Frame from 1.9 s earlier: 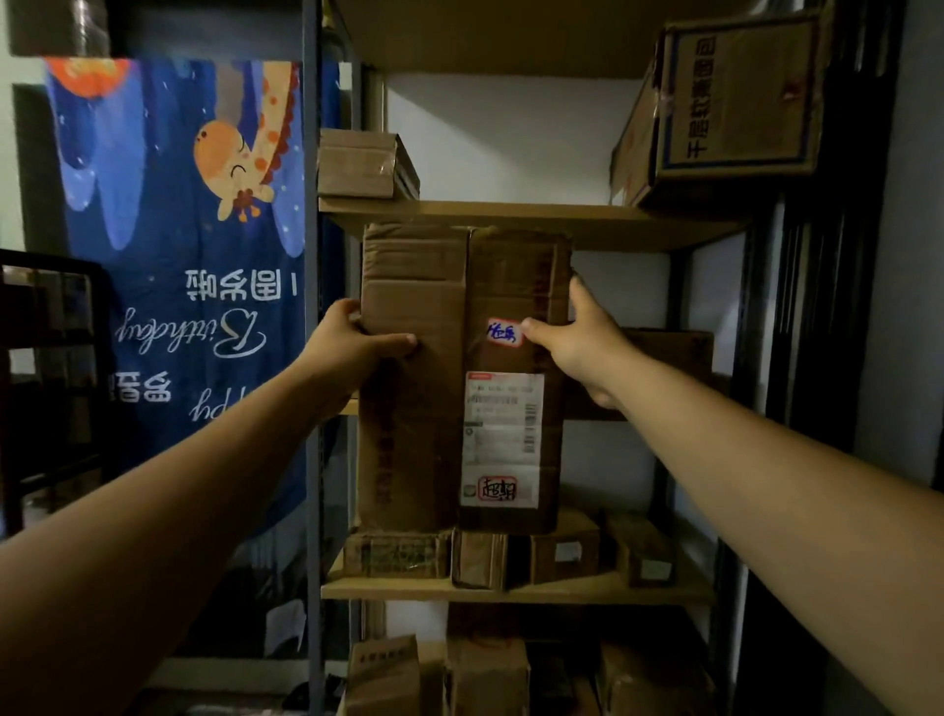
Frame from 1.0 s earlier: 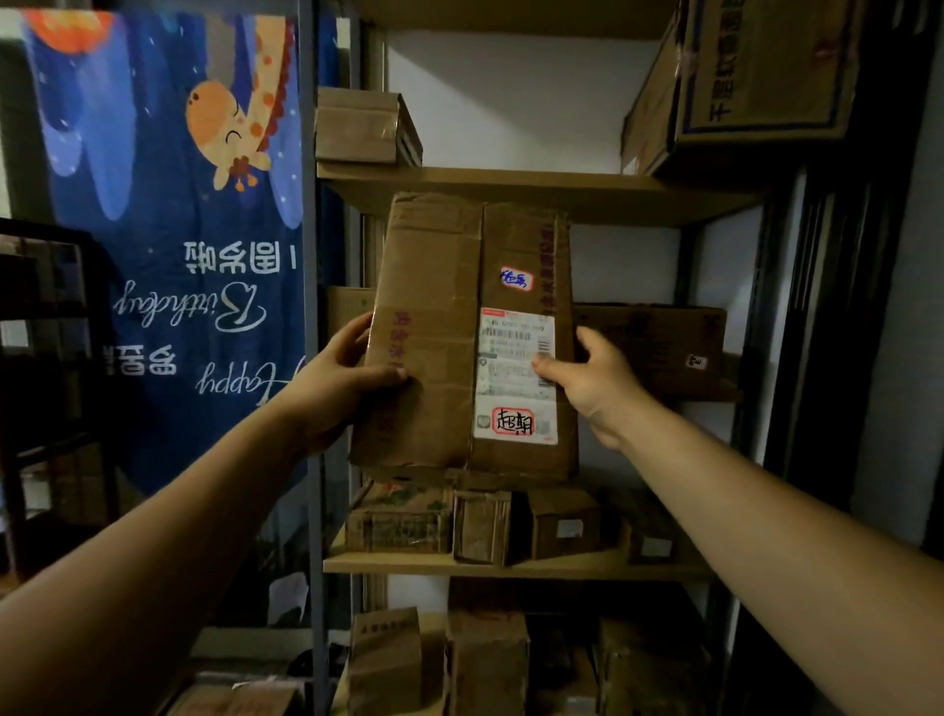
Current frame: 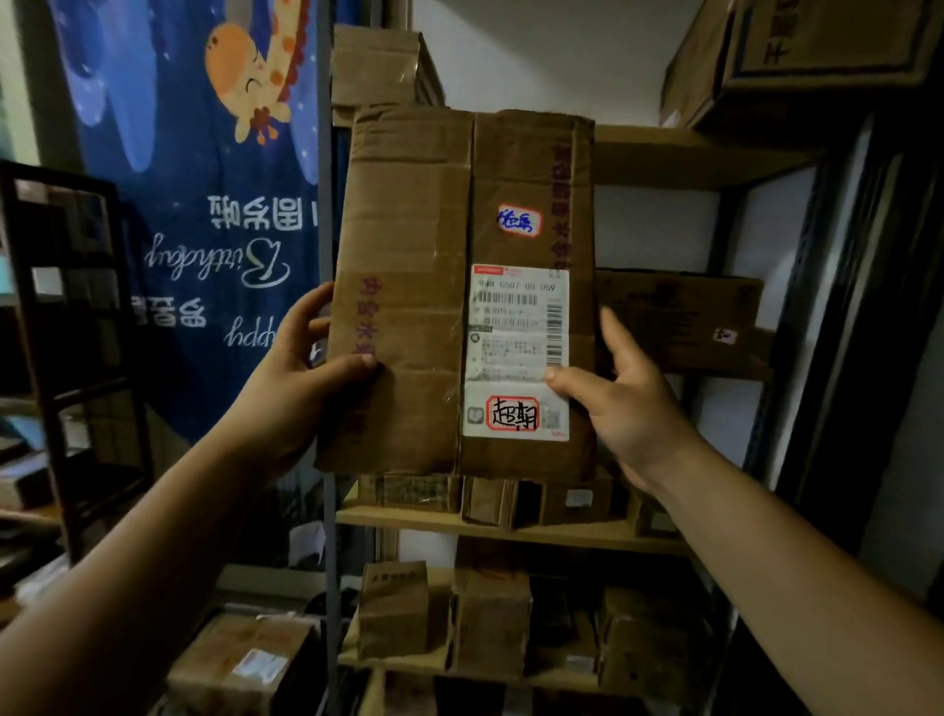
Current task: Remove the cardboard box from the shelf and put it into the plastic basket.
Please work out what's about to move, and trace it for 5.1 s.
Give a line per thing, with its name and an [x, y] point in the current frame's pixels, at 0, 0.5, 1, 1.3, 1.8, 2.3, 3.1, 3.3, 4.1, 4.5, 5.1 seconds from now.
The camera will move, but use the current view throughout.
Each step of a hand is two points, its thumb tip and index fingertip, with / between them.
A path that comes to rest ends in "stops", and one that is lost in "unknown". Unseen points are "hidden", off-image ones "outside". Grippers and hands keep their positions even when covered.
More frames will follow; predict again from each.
brown cardboard box with purple print: [463, 294] [205, 433] [76, 539] [96, 570] [81, 621] outside outside outside outside outside outside
left hand: [386, 372]/[347, 282] [91, 520]/[98, 444] outside [36, 603]/[35, 593] [20, 652]/[33, 642] outside outside outside outside outside outside
right hand: [546, 367]/[564, 296] [292, 486]/[330, 423] [145, 574]/[184, 521] [149, 601]/[183, 561] [101, 664]/[160, 627] outside outside outside outside outside outside

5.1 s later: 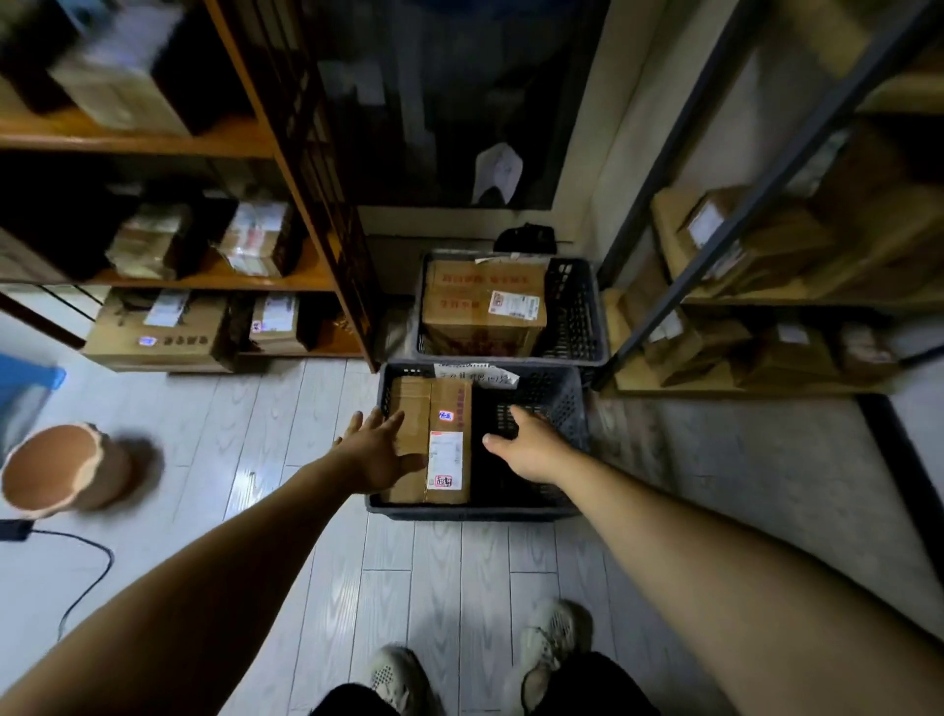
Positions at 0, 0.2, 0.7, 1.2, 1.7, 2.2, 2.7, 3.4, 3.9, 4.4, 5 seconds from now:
left hand: [428, 454]/[398, 400] [424, 448]/[392, 380] [745, 381]/[699, 248] unknown
right hand: [485, 433]/[515, 400] [496, 419]/[538, 383] [924, 370]/[935, 311] unknown

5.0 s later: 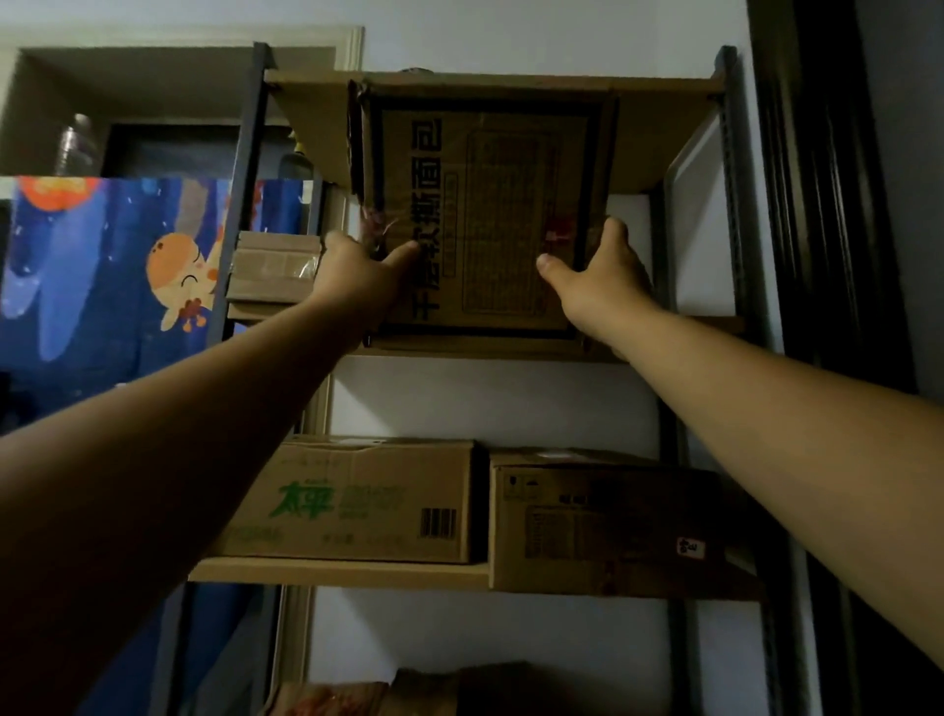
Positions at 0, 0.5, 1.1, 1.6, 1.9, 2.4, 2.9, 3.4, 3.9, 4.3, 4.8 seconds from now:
long cardboard box with blue stripes: [481, 219] [476, 271] [487, 268] [480, 267] [468, 268] [471, 258] [459, 247] [468, 242] [459, 266] [443, 303] [448, 368]
left hand: [408, 245]/[364, 232] [400, 292]/[371, 233] [391, 278]/[403, 289] [402, 296]/[413, 311] [369, 266]/[391, 289] [375, 299]/[367, 325] [408, 296]/[399, 346] [387, 317]/[375, 332] [374, 324]/[332, 330] [349, 345]/[326, 321] [376, 452]/[336, 407]
right hand: [546, 249]/[597, 214] [555, 251]/[582, 243] [593, 273]/[572, 299] [574, 305]/[586, 321] [549, 283]/[582, 238] [579, 304]/[603, 273] [492, 310]/[547, 265] [471, 305]/[539, 240] [522, 310]/[567, 293] [514, 355]/[529, 357] [527, 435]/[574, 428]

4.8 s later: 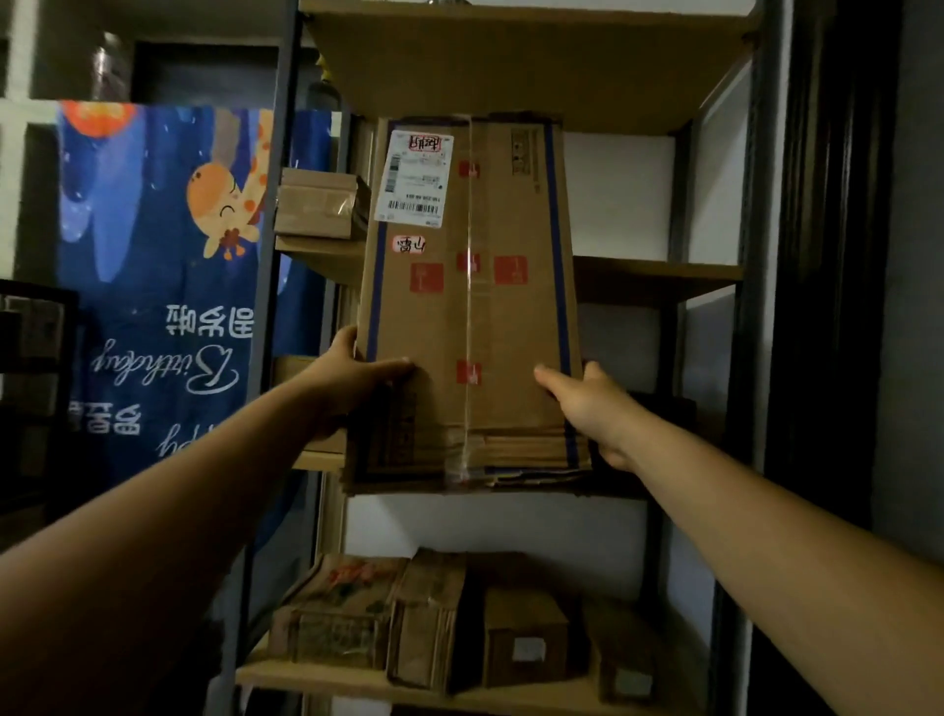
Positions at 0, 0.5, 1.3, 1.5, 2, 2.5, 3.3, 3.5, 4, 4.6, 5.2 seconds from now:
long cardboard box with blue stripes: [469, 303] [456, 362] [397, 448] [389, 485] [371, 516] [312, 620] [262, 597] [238, 587] [191, 598] [115, 650] outside
left hand: [414, 362]/[380, 329] [391, 446]/[364, 405] [300, 591]/[300, 531] [283, 651]/[280, 585] [224, 671]/[230, 616] outside/[146, 681] [83, 659]/[72, 642] [48, 650]/[40, 633] outside outside outside
right hand: [532, 357]/[571, 357] [502, 422]/[559, 401] [448, 550]/[515, 514] [435, 606]/[509, 565] [433, 535]/[530, 505] [459, 511]/[562, 483] [489, 575]/[517, 589] [458, 586]/[474, 567] [402, 635]/[432, 595] [332, 687]/[372, 635] outside

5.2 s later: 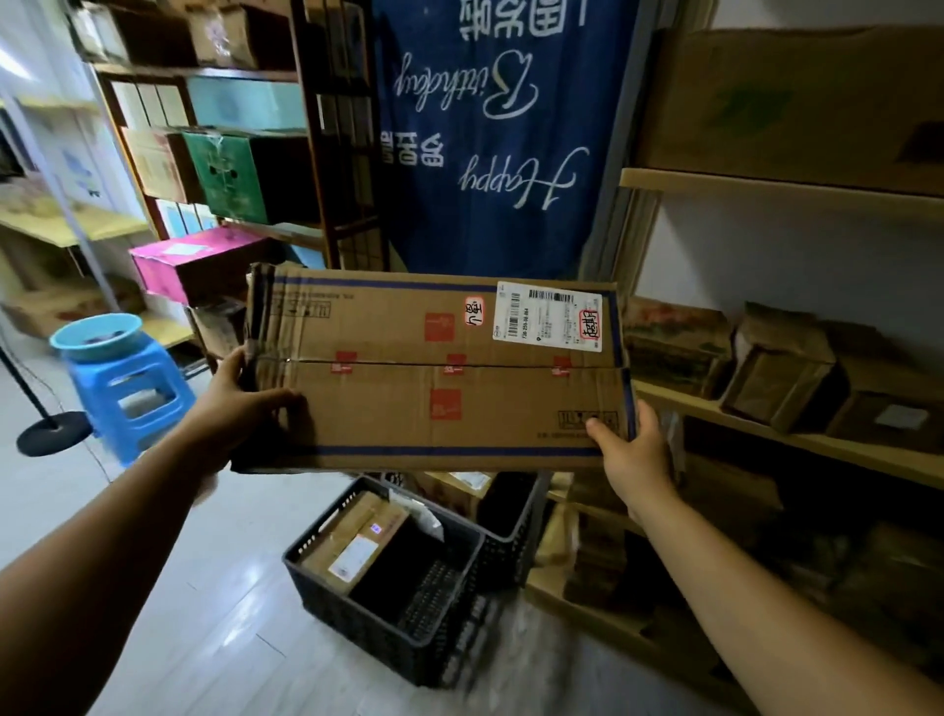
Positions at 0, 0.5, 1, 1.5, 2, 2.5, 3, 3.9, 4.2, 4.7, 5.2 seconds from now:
long cardboard box with blue stripes: [438, 369] [364, 350] [396, 330] [416, 346] [448, 393] [458, 425] [459, 429] [457, 438] stops
left hand: [298, 398]/[270, 352] [254, 365]/[240, 340] [313, 336]/[311, 321] [357, 348]/[361, 330] [401, 392]/[402, 375] [411, 422]/[415, 405] [419, 423]/[426, 412] [396, 378]/[400, 365] [393, 348]/[402, 334] [466, 310]/[484, 282] [616, 238]/[636, 184]
right hand: [592, 416]/[608, 396] [479, 397]/[501, 382] [477, 369]/[493, 360] [468, 386]/[489, 384] [496, 425]/[511, 425] [505, 452]/[519, 454] [490, 450]/[505, 446] [459, 385]/[480, 393] [451, 364]/[479, 370] [556, 343]/[600, 346] [802, 299]/[863, 294]

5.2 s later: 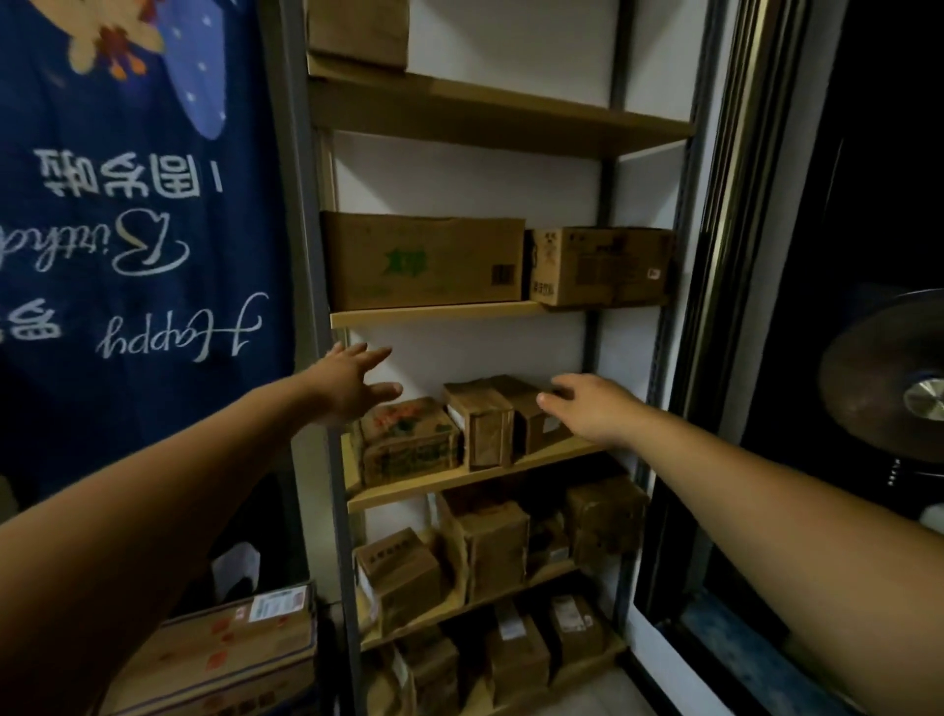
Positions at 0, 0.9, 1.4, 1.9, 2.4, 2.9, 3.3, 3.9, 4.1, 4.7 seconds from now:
wide cardboard box with green print: [425, 261] [425, 261] [425, 264] [435, 237] [440, 213] [432, 211] [431, 214] [429, 237] [427, 239] [434, 250]
left hand: [401, 383]/[389, 336] [402, 248]/[394, 200] [391, 239]/[369, 204] [395, 249]/[373, 205] [391, 277]/[374, 235] [374, 329]/[375, 278] [370, 324]/[374, 276] [392, 246]/[372, 207] [395, 249]/[370, 207] [384, 227]/[376, 209]
right hand: [536, 389]/[549, 373] [469, 237]/[477, 204] [467, 237]/[477, 213] [485, 247]/[492, 212] [510, 269]/[515, 222] [509, 313]/[506, 270] [508, 306]/[507, 268] [486, 241]/[487, 212] [477, 242]/[483, 211] [490, 230]/[488, 215]

